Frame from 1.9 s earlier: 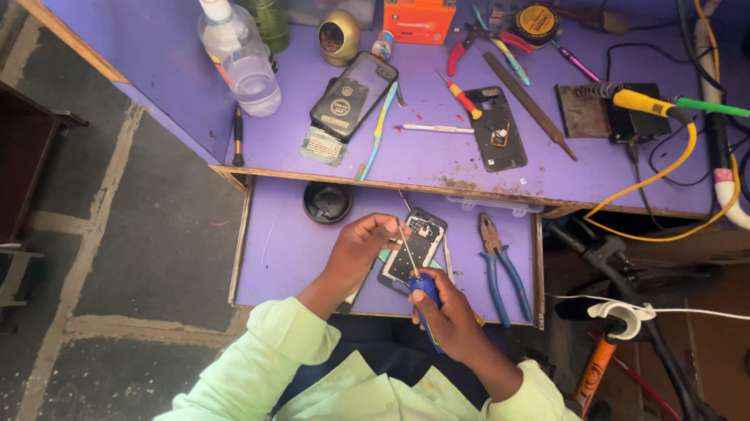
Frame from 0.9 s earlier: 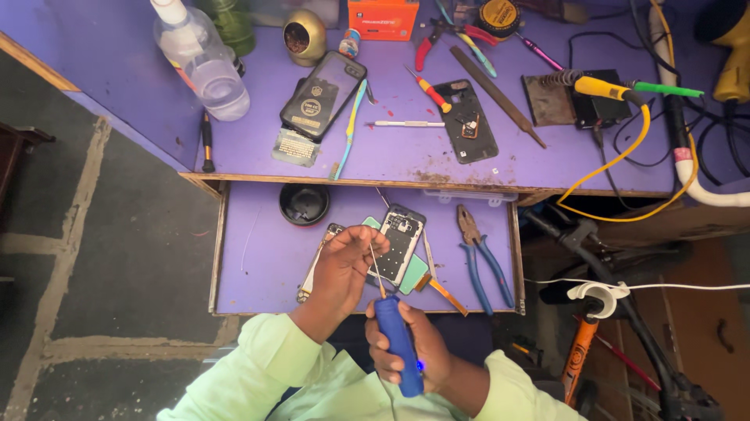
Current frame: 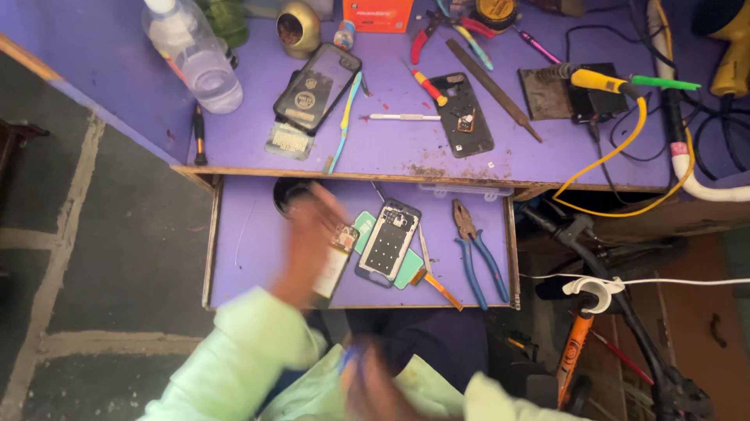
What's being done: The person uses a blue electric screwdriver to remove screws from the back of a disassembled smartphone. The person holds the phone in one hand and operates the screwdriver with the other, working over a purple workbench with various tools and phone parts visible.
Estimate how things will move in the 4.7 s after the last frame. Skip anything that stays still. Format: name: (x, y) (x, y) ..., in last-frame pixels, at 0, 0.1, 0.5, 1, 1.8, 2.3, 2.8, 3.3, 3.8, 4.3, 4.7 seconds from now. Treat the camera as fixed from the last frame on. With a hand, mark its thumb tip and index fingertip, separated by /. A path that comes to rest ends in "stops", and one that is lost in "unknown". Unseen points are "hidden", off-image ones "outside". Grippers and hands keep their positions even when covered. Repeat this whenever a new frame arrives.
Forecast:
blue electric screwdriver: (352, 365) (363, 363) (409, 306) (415, 301) (425, 294) (423, 290) (421, 292) (416, 294) (419, 285) (415, 287) (412, 291)
dark blue phone frame with dotted black plate: (388, 242) (388, 242) (388, 242) (388, 242) (398, 245) (396, 241) (397, 228) (390, 219) (388, 220) (395, 223) (395, 224)
left hand: (316, 190)/(321, 195) (293, 175)/(301, 180) (293, 181)/(307, 207) (78, 210)/(117, 177) (399, 252)/(384, 206) (407, 254)/(383, 201) (407, 234)/(389, 205) (377, 221)/(361, 212) (373, 222)/(380, 201) (380, 229)/(387, 208) (381, 231)/(387, 210)
right hand: (351, 348)/(344, 340) (357, 344)/(348, 333) (409, 292)/(401, 281) (415, 285)/(407, 276) (427, 275)/(420, 263) (425, 272)/(419, 263) (419, 275)/(417, 264) (416, 288)/(414, 269) (410, 282)/(414, 265) (408, 287)/(408, 269) (407, 290)/(406, 273)

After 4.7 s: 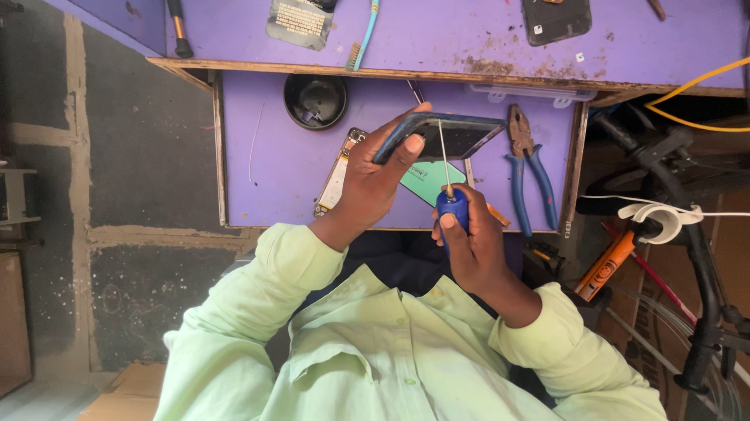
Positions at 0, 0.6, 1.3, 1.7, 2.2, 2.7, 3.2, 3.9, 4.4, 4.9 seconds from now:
dark blue phone frame with dotted black plate: (439, 138) (437, 137) (441, 142) (442, 143) (450, 151) (445, 149) (446, 146) (450, 152) (448, 150) (446, 147)
left hand: (416, 143)/(425, 110) (415, 140)/(423, 108) (419, 145)/(426, 113) (419, 145)/(426, 113) (425, 150)/(436, 123) (421, 149)/(432, 120) (426, 153)/(430, 120) stops

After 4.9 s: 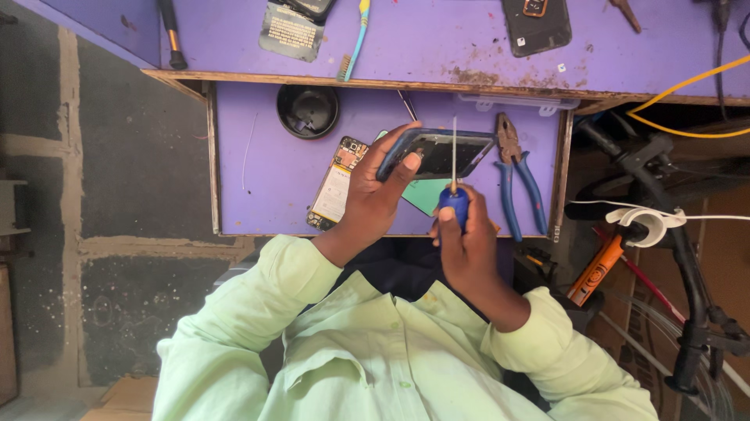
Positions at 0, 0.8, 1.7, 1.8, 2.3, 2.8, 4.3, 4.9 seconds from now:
dark blue phone frame with dotted black plate: (437, 153) (436, 150) (431, 146) (432, 147) (434, 148) (436, 149) (446, 163) (446, 165)
left hand: (415, 160)/(417, 127) (411, 160)/(413, 126) (406, 156)/(409, 125) (408, 157)/(410, 125) (408, 157)/(411, 126) (408, 157)/(411, 126) (419, 164)/(426, 132) (421, 166)/(430, 136)
right hand: (443, 211)/(447, 190) (431, 221)/(436, 199) (435, 216)/(439, 197) (436, 217)/(439, 198) (434, 218)/(438, 197) (434, 218)/(439, 196) (430, 223)/(436, 198) (428, 222)/(436, 199)

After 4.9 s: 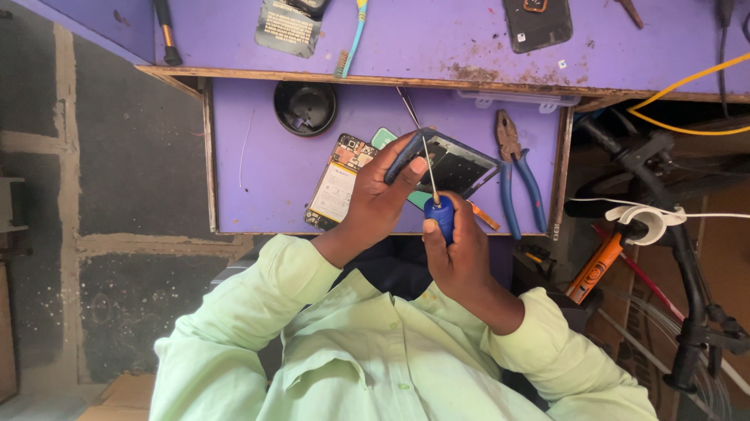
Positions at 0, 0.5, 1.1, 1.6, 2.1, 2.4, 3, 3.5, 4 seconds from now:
blue electric screwdriver: (439, 218) (445, 213) (445, 206) (444, 206) (445, 206) (446, 204) (450, 201) (443, 207) (444, 204)
dark blue phone frame with dotted black plate: (445, 164) (440, 159) (402, 178) stops
left hand: (420, 164)/(429, 134) (416, 160)/(423, 128) (409, 146)/(411, 137) (407, 148)/(404, 140) (406, 147)/(403, 141) (405, 146)/(402, 140) (405, 147)/(404, 139) (411, 152)/(407, 146) (408, 153)/(407, 150)
right hand: (427, 221)/(435, 197) (433, 216)/(442, 194) (435, 213)/(449, 180) stops

